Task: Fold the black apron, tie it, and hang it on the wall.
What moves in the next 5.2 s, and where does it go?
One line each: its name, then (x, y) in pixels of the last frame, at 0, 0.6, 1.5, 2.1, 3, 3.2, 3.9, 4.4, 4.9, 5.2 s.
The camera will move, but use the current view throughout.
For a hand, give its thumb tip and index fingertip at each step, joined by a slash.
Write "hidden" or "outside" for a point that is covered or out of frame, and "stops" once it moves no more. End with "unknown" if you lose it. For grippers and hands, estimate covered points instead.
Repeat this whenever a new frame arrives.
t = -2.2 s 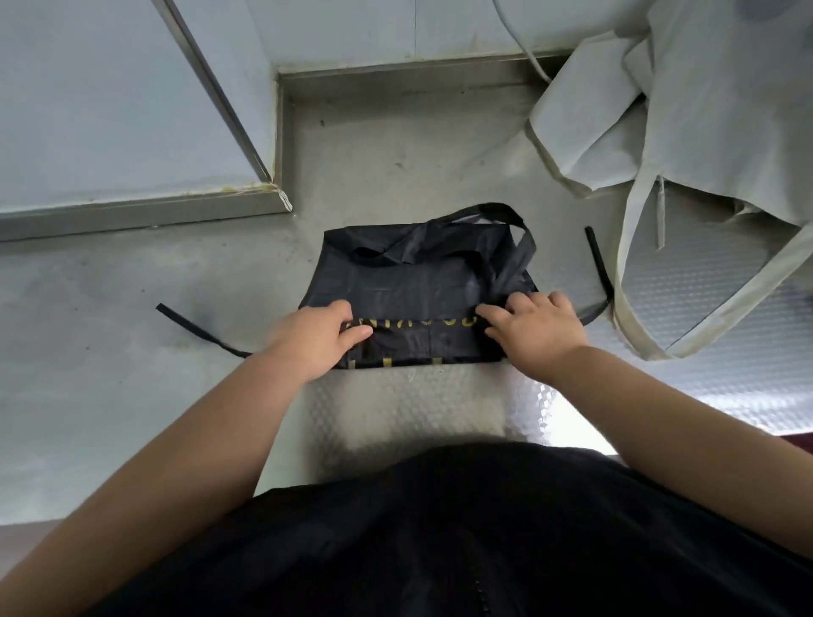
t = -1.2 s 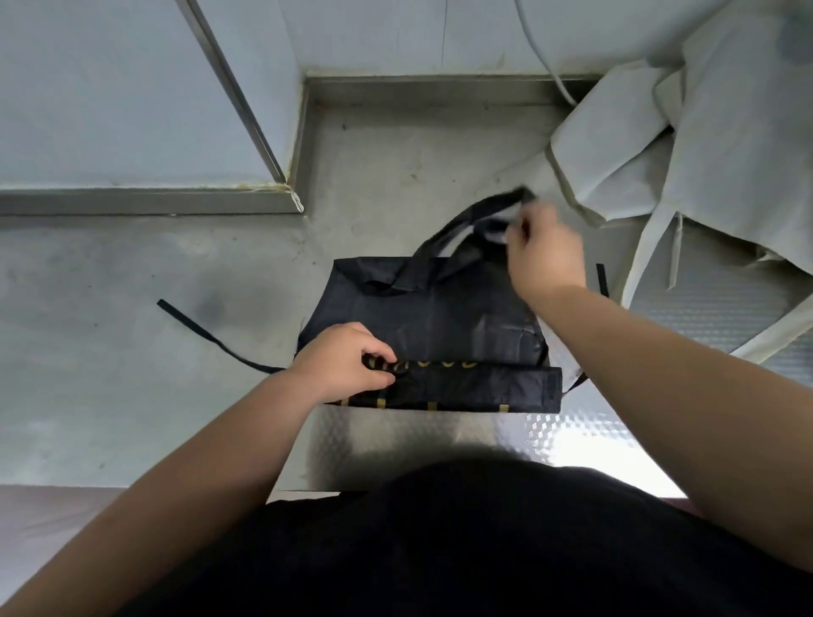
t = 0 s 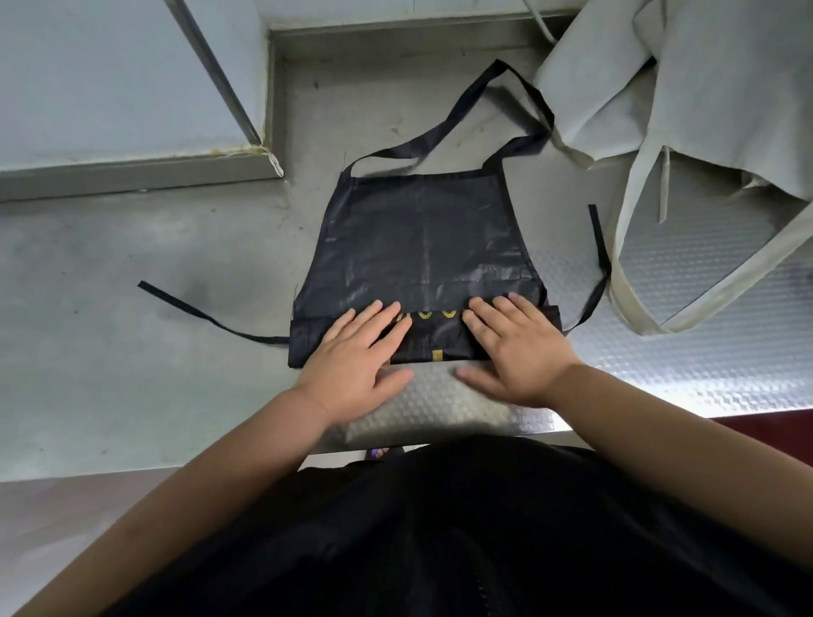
black apron with gold print: (423, 267) (425, 249) (430, 280) (429, 284) (417, 294) (413, 302) (418, 301) (459, 303) (444, 300) (429, 306)
left hand: (409, 367)/(408, 318) (366, 286)/(377, 252) (402, 296)/(373, 289) (414, 307)/(400, 315) (368, 277)/(345, 280) (355, 299)/(344, 267) (354, 299)/(333, 275) (419, 314)/(377, 275) (413, 315)/(384, 289) (418, 320)/(401, 301)
right hand: (459, 363)/(474, 327) (491, 286)/(479, 249) (466, 291)/(484, 282) (454, 297)/(487, 301) (471, 272)/(489, 259) (460, 293)/(449, 277) (430, 301)/(445, 283) (505, 287)/(536, 298) (492, 290)/(492, 278) (458, 309)/(455, 304)

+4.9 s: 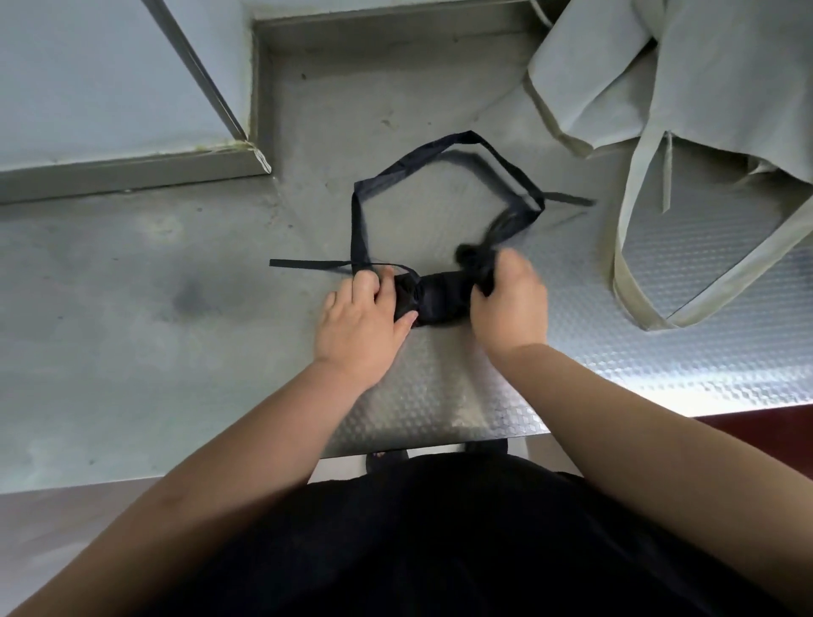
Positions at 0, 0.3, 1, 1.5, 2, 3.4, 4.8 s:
black apron with gold print: (440, 296) (423, 303) (425, 310) (417, 315) (413, 319) (421, 309) (411, 303)
left hand: (408, 313)/(377, 286) (413, 318)/(395, 298) (403, 274)/(411, 280) (418, 294)/(426, 298) (412, 287)/(425, 292) (385, 281)/(393, 286) (373, 319)/(372, 298)
right hand: (488, 286)/(488, 273) (454, 306)/(451, 301) (431, 274)/(440, 295) (416, 288)/(421, 317) (394, 299)/(438, 313) (464, 284)/(467, 294) (450, 317)/(452, 293)

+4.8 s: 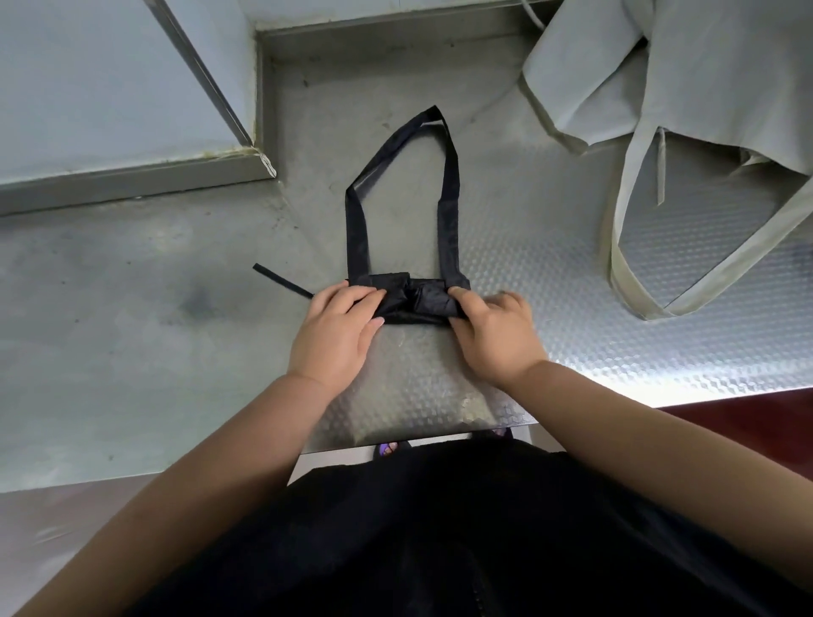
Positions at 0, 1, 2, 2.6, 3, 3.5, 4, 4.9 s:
black apron with gold print: (414, 299) (416, 252) (445, 293) (438, 290) (426, 278) (430, 265) (433, 264) (436, 277)
left hand: (378, 315)/(377, 295) (406, 244)/(354, 240) (439, 292)/(425, 263) (427, 292)/(413, 305) (412, 287)/(413, 277) (422, 277)/(430, 269) (420, 247)/(429, 238) (436, 242)/(441, 240)
right hand: (453, 311)/(454, 289) (439, 248)/(445, 250) (457, 287)/(502, 292) (444, 279)/(468, 277) (448, 269)/(433, 271) (433, 247)/(442, 262) (434, 244)/(436, 257) (444, 241)/(430, 230)

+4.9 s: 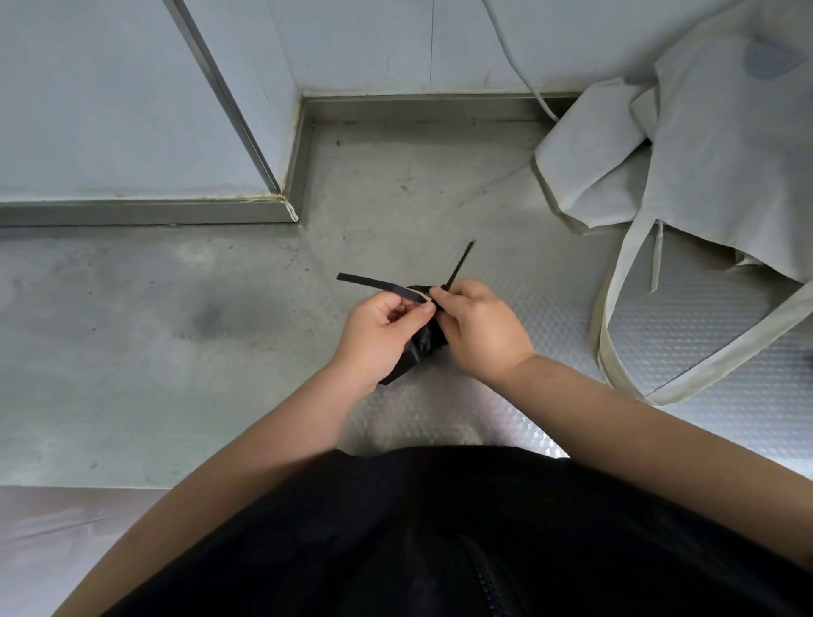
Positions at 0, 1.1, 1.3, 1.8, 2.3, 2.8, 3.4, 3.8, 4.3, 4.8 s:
black apron with gold print: (426, 336) (429, 322) (429, 322) (437, 325) (433, 335) (438, 346) (422, 350) (420, 358) (420, 352) (409, 347)
left hand: (429, 303)/(433, 302) (414, 295)/(422, 301) (409, 300)/(417, 307) (403, 303)/(409, 308) (397, 315)/(408, 320) (411, 321)/(422, 326) (405, 312)/(417, 328) (415, 327)/(415, 330) (410, 334)/(407, 326) (399, 334)/(403, 327)
right hand: (437, 303)/(426, 291) (455, 309)/(439, 305) (463, 309)/(449, 316) (472, 306)/(457, 315) (476, 309)/(464, 311) (461, 312)/(486, 353) (429, 320)/(418, 313) (425, 330)/(424, 331) (423, 330)/(423, 340) (416, 333)/(419, 349)

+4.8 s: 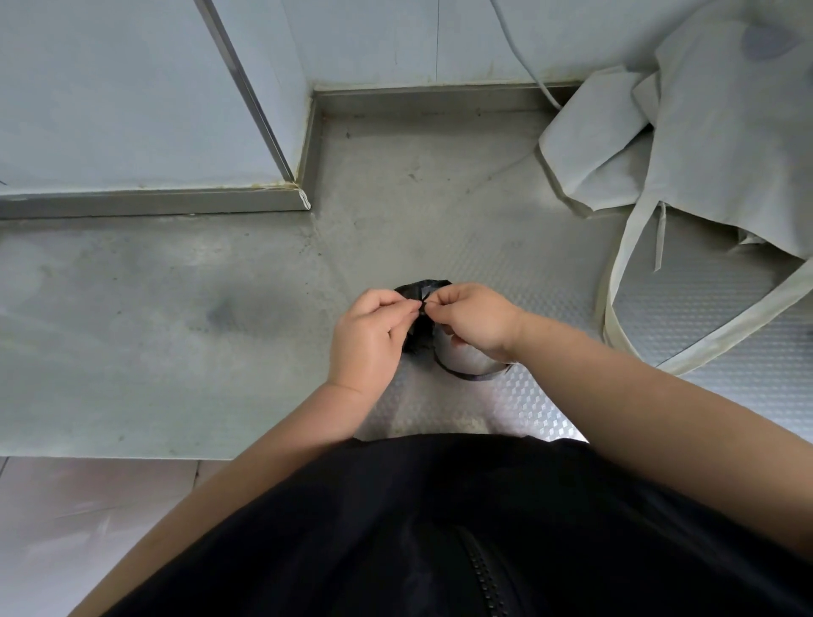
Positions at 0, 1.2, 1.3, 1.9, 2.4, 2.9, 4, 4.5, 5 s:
black apron with gold print: (419, 321) (406, 325) (404, 324) (373, 305) (201, 294) (188, 354) hidden hidden hidden
left hand: (410, 308)/(413, 302) (380, 318)/(373, 322) (376, 321)/(372, 326) (376, 315)/(359, 265) (232, 286)/(188, 285) (118, 180)/(127, 171) unknown
right hand: (426, 308)/(429, 321) (436, 305)/(442, 318) (435, 309)/(439, 321) (383, 334)/(395, 301) (345, 233)/(345, 248) (261, 172)/(260, 179) unknown

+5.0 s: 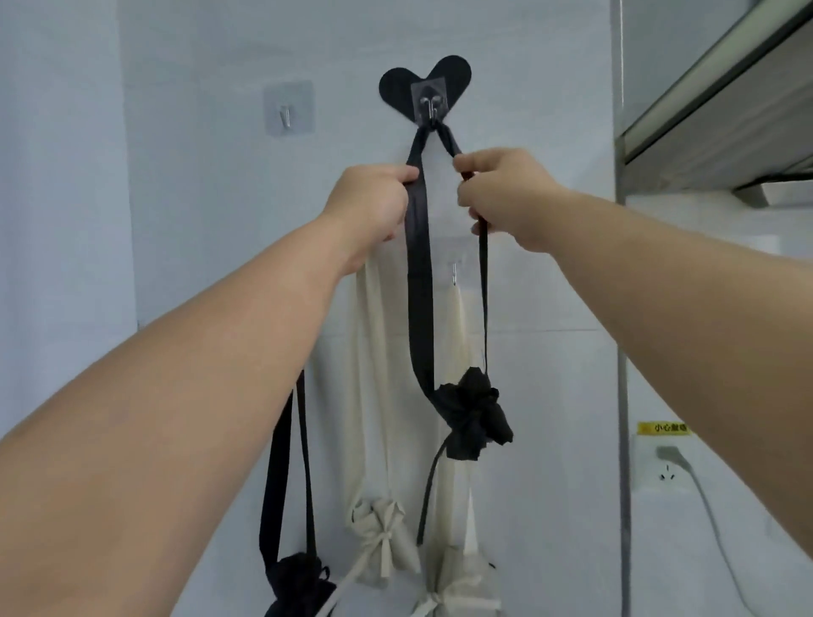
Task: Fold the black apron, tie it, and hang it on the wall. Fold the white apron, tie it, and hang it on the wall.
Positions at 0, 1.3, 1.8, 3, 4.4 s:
left hand: (392, 208)/(425, 172) outside outside unknown

